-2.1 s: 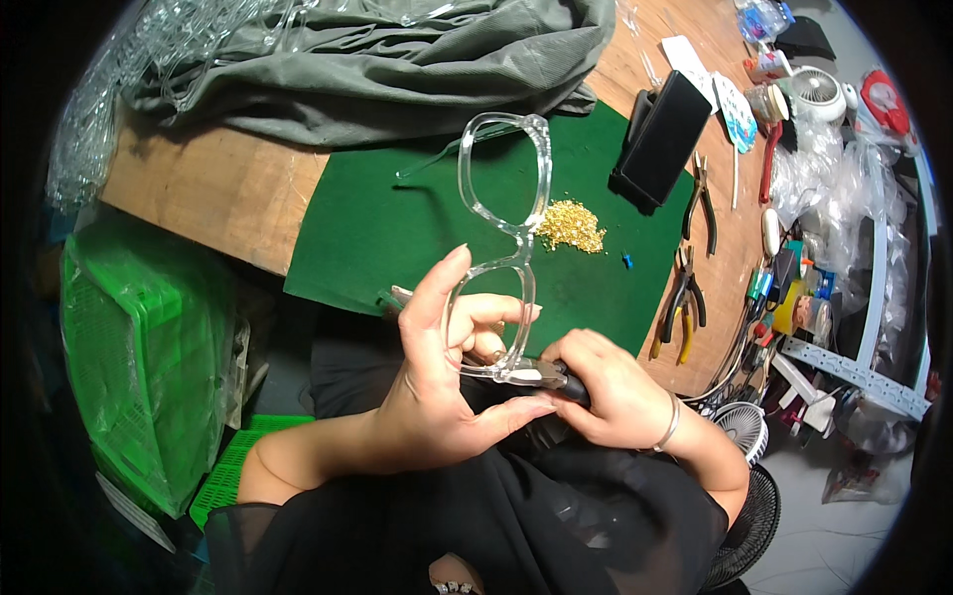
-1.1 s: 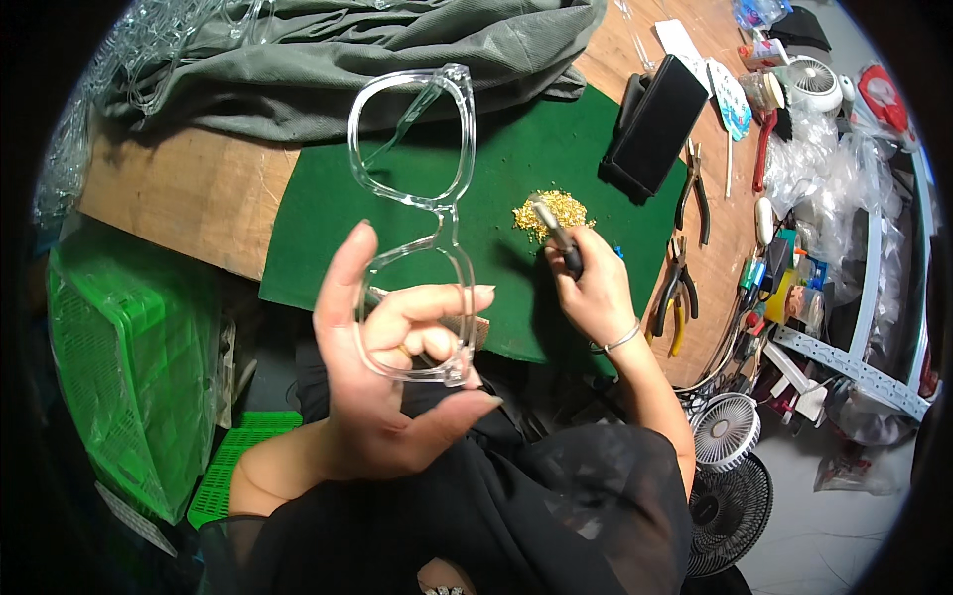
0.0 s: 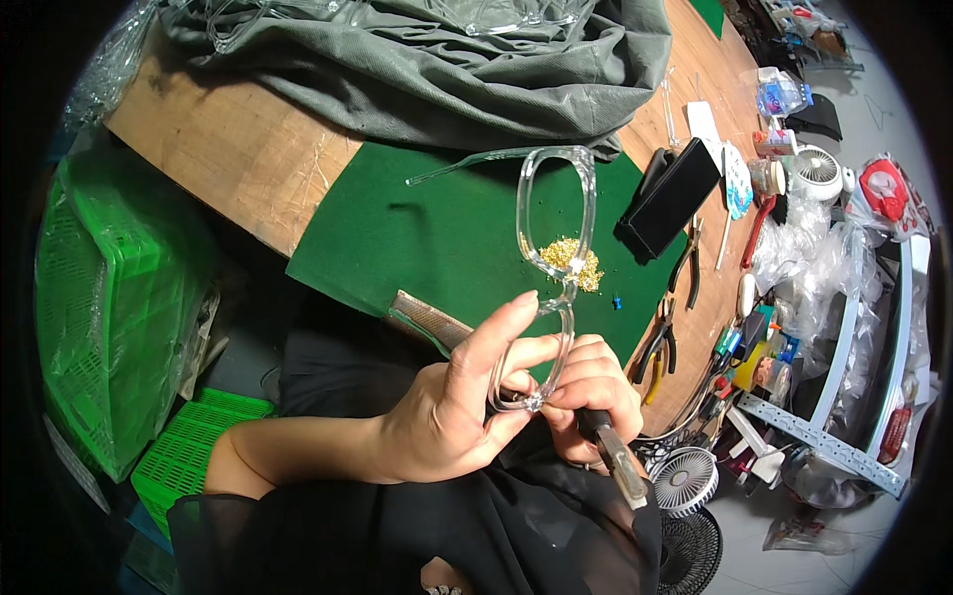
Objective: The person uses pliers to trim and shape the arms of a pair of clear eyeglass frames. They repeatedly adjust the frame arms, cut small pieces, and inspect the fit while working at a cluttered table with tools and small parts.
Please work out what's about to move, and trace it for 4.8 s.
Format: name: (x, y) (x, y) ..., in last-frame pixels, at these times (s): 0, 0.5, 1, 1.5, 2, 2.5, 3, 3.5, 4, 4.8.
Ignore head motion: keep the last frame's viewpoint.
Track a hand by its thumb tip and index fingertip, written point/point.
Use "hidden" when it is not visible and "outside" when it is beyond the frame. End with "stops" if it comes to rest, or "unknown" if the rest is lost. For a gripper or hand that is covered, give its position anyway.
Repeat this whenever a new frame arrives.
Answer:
clear eyeglass frames: (566, 289) (579, 303) (573, 299) (577, 302) (581, 304) (573, 313) (589, 348) (587, 346) (563, 295) (518, 219)
black-handled pliers with white jaws: (608, 442) (595, 455) (605, 450) (606, 444) (607, 446) (558, 411) (555, 412) (555, 410) (561, 392) (536, 354)
left hand: (520, 407)/(516, 290) (521, 412)/(532, 303) (523, 417)/(525, 296) (519, 420)/(529, 302) (523, 422)/(533, 302) (531, 446)/(524, 292) (533, 437)/(553, 345) (531, 431)/(540, 346) (529, 445)/(504, 277) (478, 348)/(445, 203)
right hand: (527, 398)/(550, 393) (520, 412)/(546, 404) (523, 417)/(547, 407) (523, 419)/(547, 408) (522, 423)/(549, 408) (551, 418)/(553, 382) (553, 413)/(560, 390) (558, 416)/(558, 375) (552, 397)/(554, 359) (525, 360)/(534, 343)

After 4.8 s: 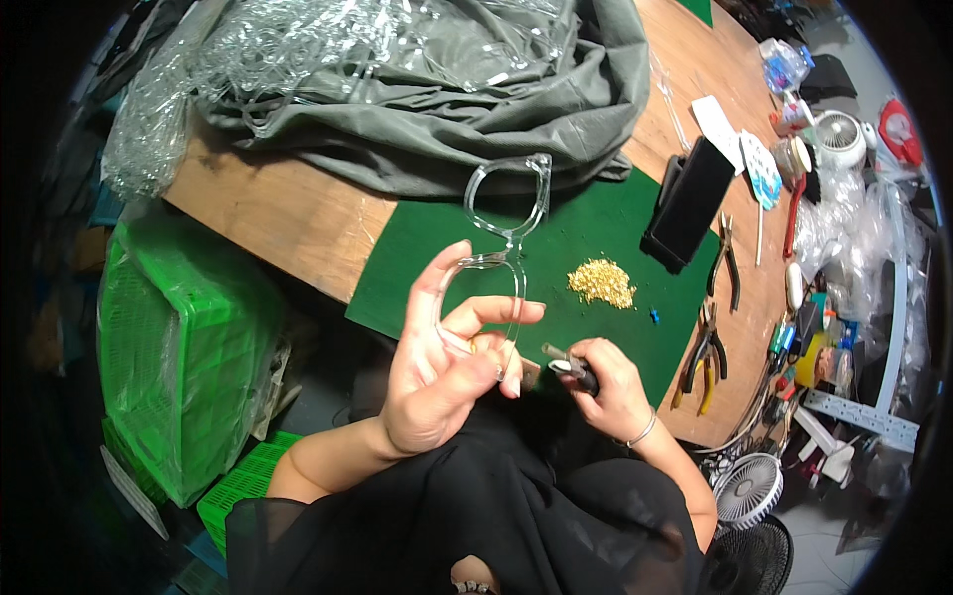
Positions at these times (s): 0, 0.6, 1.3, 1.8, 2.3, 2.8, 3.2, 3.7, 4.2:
clear eyeglass frames: (511, 247) (514, 297) (529, 410) (543, 425) (547, 423) (538, 419) (535, 420) (533, 415) (506, 417)
black-handled pliers with white jaws: (575, 370) (590, 311) (653, 363) (645, 434) (649, 429) (605, 427) (601, 423) (598, 412) (579, 353)
left hand: (482, 355)/(457, 244) (513, 394)/(460, 263) (538, 418)/(556, 361) (559, 447)/(580, 391) (552, 451)/(575, 392) (549, 439)/(560, 396) (547, 435)/(555, 400) (545, 425)/(552, 387) (527, 425)/(544, 361)
right hand: (566, 378)/(572, 360) (586, 332)/(594, 314) (596, 357)/(607, 347) (571, 394)/(590, 385) (572, 397)/(594, 386) (578, 454)/(576, 443) (578, 452)/(583, 444) (573, 437)/(589, 435) (584, 371)/(584, 331)

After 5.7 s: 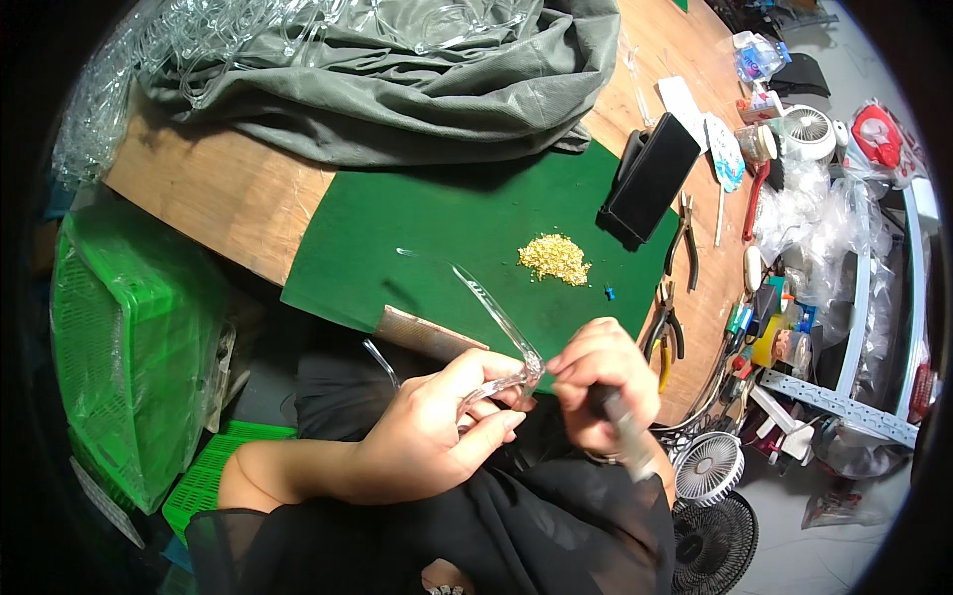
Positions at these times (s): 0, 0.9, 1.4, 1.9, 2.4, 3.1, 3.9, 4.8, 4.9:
clear eyeglass frames: (494, 390) (507, 402) (505, 405) (499, 405) (498, 410) (491, 403) (482, 401) stops
black-handled pliers with white jaws: (619, 416) (618, 419) (615, 418) (615, 420) (595, 440) (618, 408) (553, 421) stops
left hand: (507, 417)/(518, 374) (512, 441)/(525, 392) (515, 442)/(525, 403) (507, 445)/(523, 400) (510, 444)/(521, 403) (508, 443)/(518, 399) (497, 435)/(502, 404) stops
right hand: (545, 377)/(560, 374) (532, 399)/(553, 385) (528, 408)/(545, 390) (528, 408)/(545, 390) (521, 408)/(537, 397) (547, 405)/(563, 374) (530, 448)/(532, 426) (531, 452)/(518, 430) (528, 447)/(519, 420)

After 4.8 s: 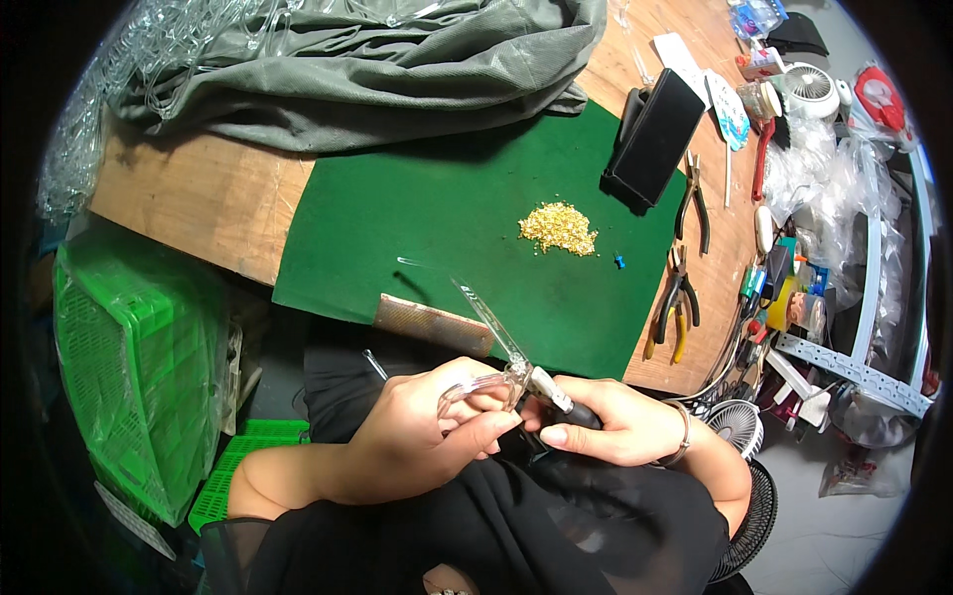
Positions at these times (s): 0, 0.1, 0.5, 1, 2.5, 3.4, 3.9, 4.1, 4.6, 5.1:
clear eyeglass frames: (484, 390) (484, 391) (486, 414) (464, 388) (434, 356) (459, 357) (466, 363) (468, 364) (468, 364) (456, 363)
black-handled pliers with white jaws: (563, 402) (562, 400) (562, 394) (563, 366) (543, 242) (617, 415) (620, 428) (623, 420) (617, 418) (589, 369)
left hand: (508, 425)/(505, 395) (503, 423)/(502, 393) (507, 427)/(512, 400) (497, 422)/(504, 384) (495, 414)/(481, 342) (525, 418)/(531, 343) (531, 422)/(541, 348) (532, 422)/(542, 348) (527, 422)/(540, 351) (510, 420)/(533, 354)
right hand: (543, 440)/(529, 416) (540, 435)/(529, 404) (548, 407)/(544, 376) (548, 397)/(535, 356) (541, 263)/(552, 256) (521, 399)/(539, 381) (524, 402)/(548, 390) (526, 404)/(548, 385) (523, 407)/(546, 389) (556, 392)/(557, 366)

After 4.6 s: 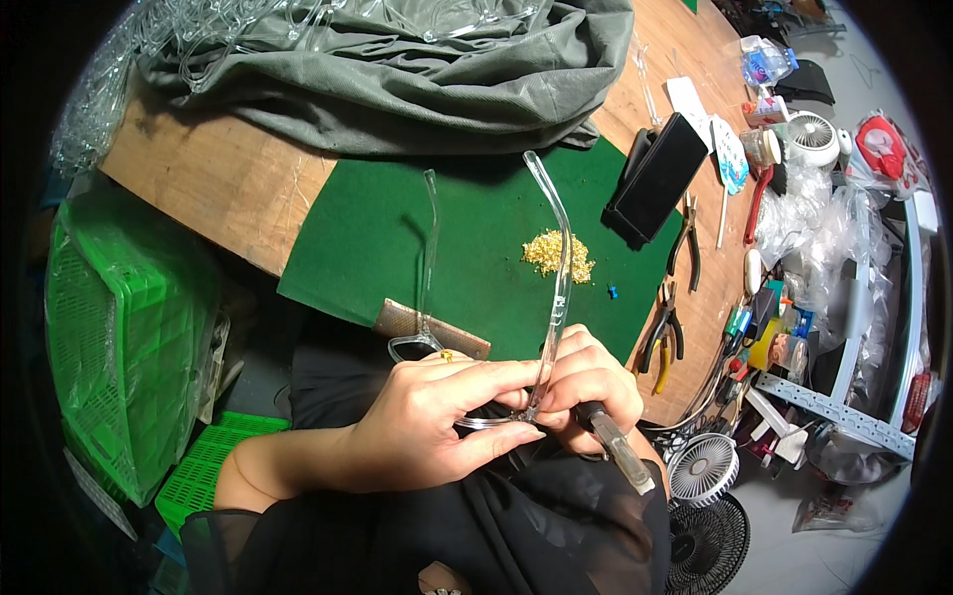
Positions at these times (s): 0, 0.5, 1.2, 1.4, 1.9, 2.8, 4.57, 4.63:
clear eyeglass frames: (469, 372) (459, 369) (459, 382) (458, 382) (460, 383) (455, 379) (442, 357) (444, 360)
black-handled pliers with white jaws: (606, 431) (579, 388) (553, 423) (554, 422) (557, 415) (553, 407) (610, 344) (604, 381)
left hand: (519, 432)/(539, 365) (505, 428)/(533, 367) (504, 426)/(524, 355) (504, 426)/(523, 354) (507, 423)/(526, 356) (495, 420)/(513, 350) (500, 409)/(511, 338) (501, 415)/(515, 341)
right hand: (518, 416)/(543, 400) (546, 408)/(549, 383) (529, 457)/(539, 444) (530, 453)/(543, 444) (536, 439)/(567, 425) (535, 435)/(548, 404) (538, 324)/(544, 318) (532, 355)/(543, 353)

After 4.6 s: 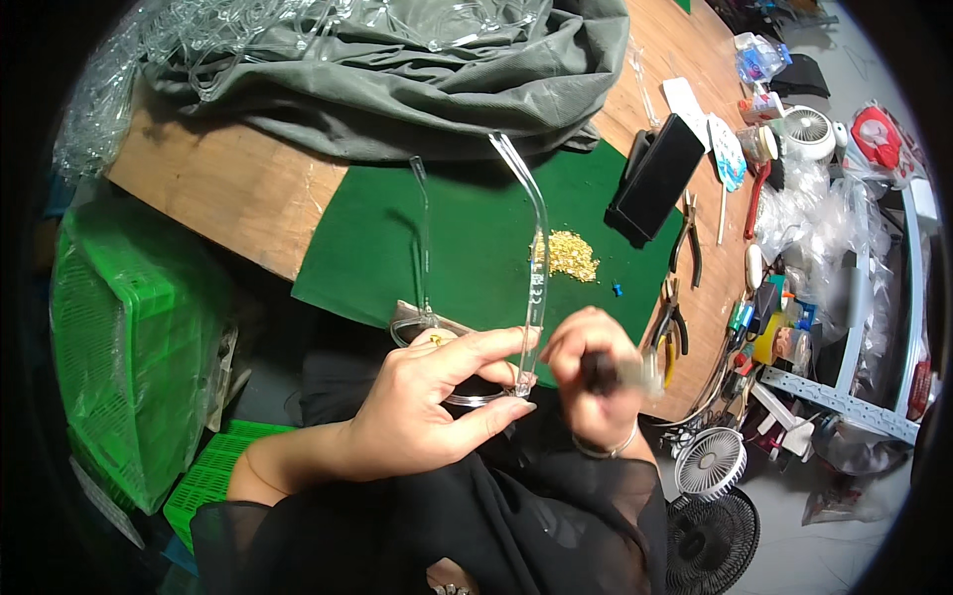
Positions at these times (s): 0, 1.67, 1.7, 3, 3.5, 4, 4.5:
clear eyeglass frames: (460, 356) (467, 369) (468, 370) (467, 355) (467, 365) (469, 351) (498, 354)
black-handled pliers with white jaws: (614, 373) (585, 392) (580, 396) (560, 413) (553, 414) (552, 399) (555, 328)
left hand: (516, 408)/(528, 336) (505, 425)/(534, 365) (504, 425)/(534, 368) (509, 437)/(539, 391) (501, 427)/(541, 384) (497, 415)/(523, 352) (484, 376)/(498, 294)
right hand: (543, 350)/(555, 348) (571, 390)/(569, 358) (568, 396)/(566, 362) (557, 408)/(564, 384) (554, 415)/(554, 386) (552, 411)/(569, 384) (532, 352)/(537, 331)

